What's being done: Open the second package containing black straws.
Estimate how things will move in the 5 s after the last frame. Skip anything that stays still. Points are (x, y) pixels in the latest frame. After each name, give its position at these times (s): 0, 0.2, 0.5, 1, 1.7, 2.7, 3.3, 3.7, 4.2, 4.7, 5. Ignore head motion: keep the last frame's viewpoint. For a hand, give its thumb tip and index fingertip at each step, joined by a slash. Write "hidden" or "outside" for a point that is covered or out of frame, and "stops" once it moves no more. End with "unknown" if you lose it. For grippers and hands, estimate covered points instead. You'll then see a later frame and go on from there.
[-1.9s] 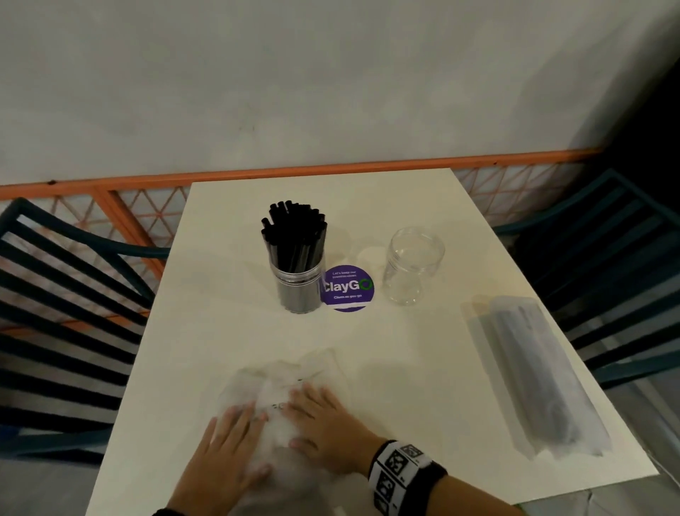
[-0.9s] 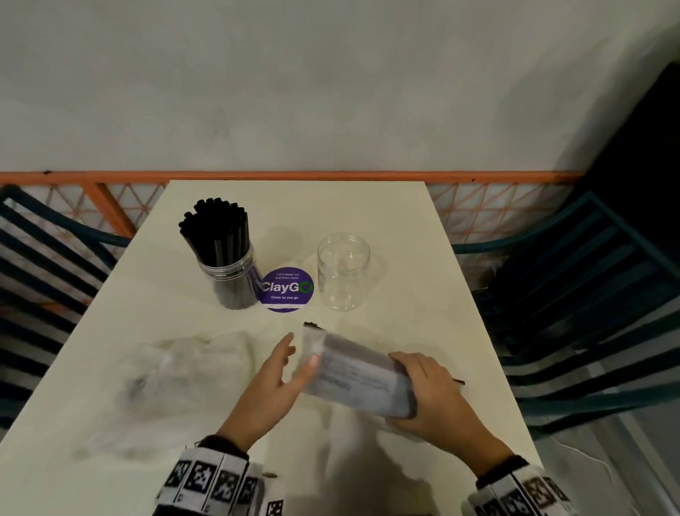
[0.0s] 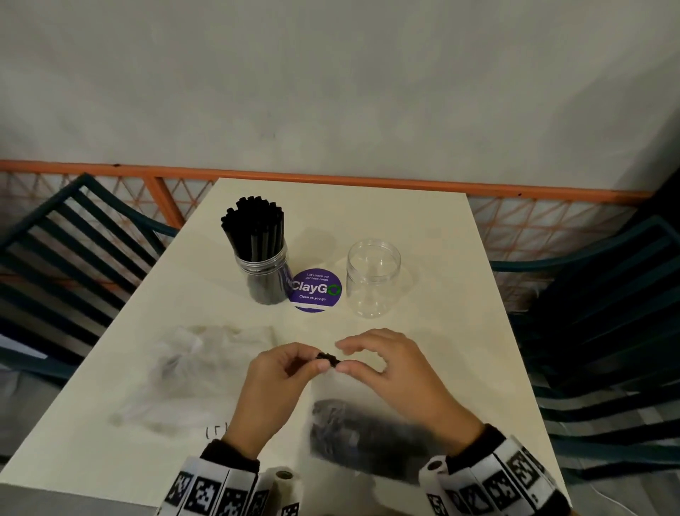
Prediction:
frosted zip bag with warning print: (367, 420) (353, 420) (348, 409) (363, 384) (362, 376) (368, 370) (364, 364) (371, 347) (362, 338) (367, 338) (359, 349)
bundle of black straws: (372, 442) (364, 445) (362, 453) (359, 435) (361, 422) (365, 409) (363, 414) (366, 379) (357, 374) (358, 378) (358, 386)
left hand: (324, 361)/(325, 363) (311, 358)/(319, 355) (283, 327)/(285, 325) (269, 301)/(265, 281) (303, 307)/(296, 294) (296, 312)/(293, 314) (308, 316)/(310, 315) (292, 300)/(308, 300) (291, 320)/(284, 315) (304, 323)/(316, 319) (279, 314)/(281, 314)
right hand: (333, 367)/(332, 346) (317, 362)/(316, 355) (362, 350)/(361, 352) (467, 326)/(467, 326) (455, 328)/(453, 323) (435, 321)/(410, 310) (431, 306)/(435, 294) (469, 286)/(449, 295) (450, 311)/(452, 308) (426, 301)/(444, 264) (432, 309)/(419, 305)

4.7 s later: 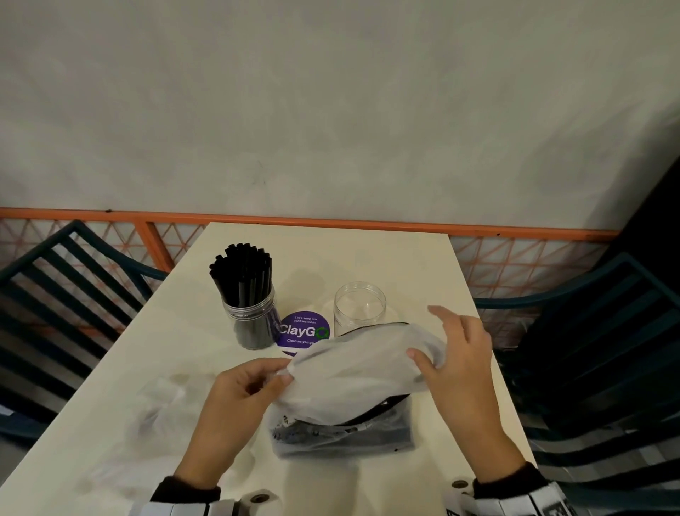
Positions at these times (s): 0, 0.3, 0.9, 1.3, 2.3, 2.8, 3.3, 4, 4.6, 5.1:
frosted zip bag with warning print: (351, 388) (344, 400) (367, 394) (338, 393) (362, 409) (358, 417) (362, 417) (365, 425) (361, 417) (366, 425)
bundle of black straws: (342, 432) (343, 441) (370, 423) (324, 423) (359, 431) (352, 436) (359, 436) (365, 434) (361, 420) (366, 426)
left hand: (289, 373)/(301, 369) (264, 363)/(266, 364) (291, 368)/(299, 370) (298, 381)/(294, 361) (284, 378)/(285, 385) (302, 414)/(280, 388) (284, 397)/(279, 399) (299, 414)/(291, 409) (280, 397)/(272, 391) (317, 418)/(294, 388)
right hand: (409, 346)/(425, 309) (416, 354)/(404, 350) (425, 361)/(409, 344) (416, 379)/(412, 374) (439, 380)/(440, 374) (438, 395)/(430, 387) (441, 407)/(436, 390) (438, 405)/(432, 400) (439, 417)/(441, 404) (427, 407)/(434, 391)

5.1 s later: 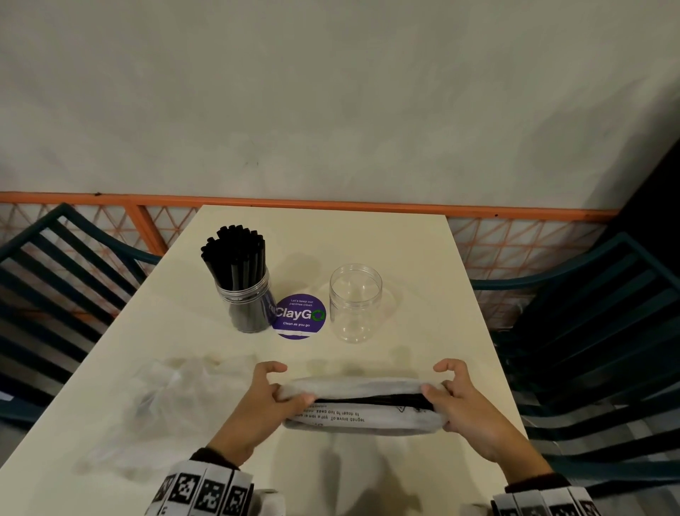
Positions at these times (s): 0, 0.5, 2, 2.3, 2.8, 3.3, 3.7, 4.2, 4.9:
frosted zip bag with warning print: (361, 405) (357, 419) (361, 390) (361, 398) (368, 397) (364, 391) (361, 390) (357, 389) (345, 390)
bundle of black straws: (361, 406) (357, 419) (356, 390) (359, 398) (366, 394) (374, 385) (380, 384) (388, 379) (379, 378)
left hand: (312, 399)/(289, 370) (282, 404)/(305, 394) (311, 363)/(314, 326) (314, 368)/(314, 374) (319, 358)/(321, 365) (327, 371)/(328, 331) (324, 359)/(326, 364) (343, 381)/(350, 352) (328, 362)/(337, 333)
right hand: (423, 387)/(429, 372) (413, 398)/(421, 403) (371, 377)/(372, 366) (372, 400)/(356, 370) (364, 394)/(379, 396) (377, 395)/(379, 372) (372, 395)/(373, 374) (370, 391)/(370, 359) (355, 396)/(379, 342)

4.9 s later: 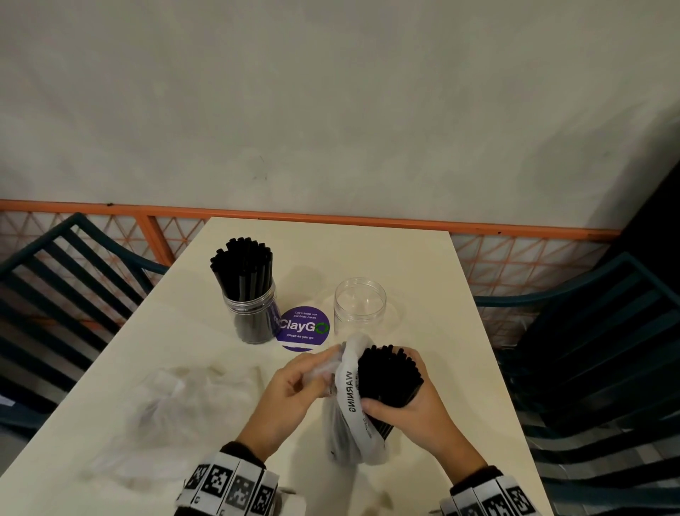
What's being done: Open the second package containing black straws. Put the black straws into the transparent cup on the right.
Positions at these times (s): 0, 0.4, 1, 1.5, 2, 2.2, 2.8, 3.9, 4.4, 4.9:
frosted zip bag with warning print: (348, 402) (333, 412) (336, 428) (351, 426) (357, 400) (359, 388) (362, 378) (375, 405) (386, 413) (374, 416)
bundle of black straws: (382, 392) (366, 396) (357, 402) (355, 393) (355, 368) (358, 347) (352, 330) (380, 357) (379, 393) (373, 392)
left hand: (332, 374)/(342, 345) (317, 368)/(317, 375) (303, 357)/(315, 354) (298, 361)/(309, 357) (322, 376)/(304, 360) (335, 378)/(317, 360) (357, 376)/(337, 368) (391, 437)/(401, 426) (398, 352)/(397, 335) (387, 346)/(387, 333)
right hand: (359, 409)/(383, 355) (344, 454)/(353, 374) (336, 440)/(341, 382) (370, 469)/(369, 386) (389, 403)/(400, 367) (394, 388)/(410, 394) (378, 364)/(388, 372) (389, 411)/(395, 404) (383, 422)/(387, 382) (374, 427)/(388, 374)

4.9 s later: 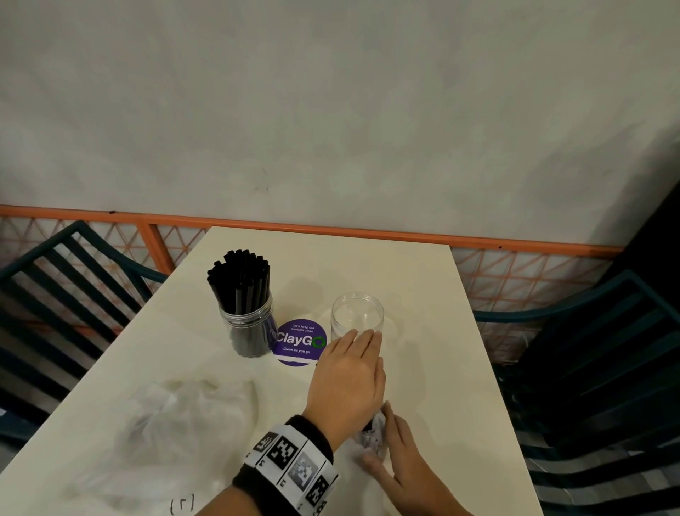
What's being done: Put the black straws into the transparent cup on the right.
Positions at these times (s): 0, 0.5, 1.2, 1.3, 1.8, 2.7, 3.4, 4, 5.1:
frosted zip bag with warning print: (369, 438) (392, 417) (422, 240) (413, 237) (374, 232) (356, 203) (312, 297) (257, 397) (106, 411)
bundle of black straws: (367, 415) (372, 387) (395, 281) (389, 281) (368, 292) (359, 307) stops
left hand: (383, 366)/(383, 351) (371, 350)/(380, 324) (398, 320)/(356, 272) (394, 311)/(355, 279) (387, 309)/(349, 281) (344, 246)/(331, 233) (290, 280)/(289, 275) (177, 402)/(179, 395) (101, 398)/(86, 399)
right hand: (367, 451)/(384, 393) (394, 427)/(392, 389) (426, 278)/(404, 250) (419, 272)/(395, 250) (374, 287)/(360, 278) (418, 243)/(383, 211) (359, 317)/(353, 306) (318, 383)/(325, 366) (203, 427)/(199, 404)

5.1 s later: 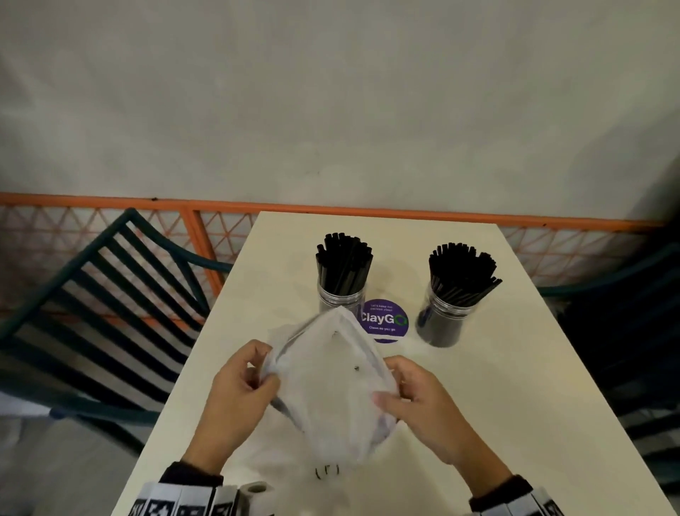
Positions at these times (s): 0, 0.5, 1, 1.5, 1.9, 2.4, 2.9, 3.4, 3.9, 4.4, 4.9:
frosted zip bag with warning print: (331, 383) (304, 371) (292, 410) (299, 414) (298, 425) (312, 356) stops
left hand: (272, 375)/(274, 375) (262, 409)/(252, 409) (213, 448)/(199, 449) (284, 435)/(283, 405) (281, 437)/(270, 410) (379, 373)/(361, 334) (488, 316)/(426, 266) (488, 288)/(451, 238) (481, 293)/(438, 231) (486, 287)/(461, 257) (485, 285)/(463, 257)
right hand: (375, 397)/(371, 376) (352, 410)/(341, 400) (317, 456)/(335, 409) (290, 440)/(305, 405) (292, 448)/(298, 416) (467, 379)/(458, 376) (480, 317)/(500, 269) (445, 286)/(460, 253) (461, 291)/(467, 258) (449, 284)/(461, 251) (446, 284)/(447, 266)

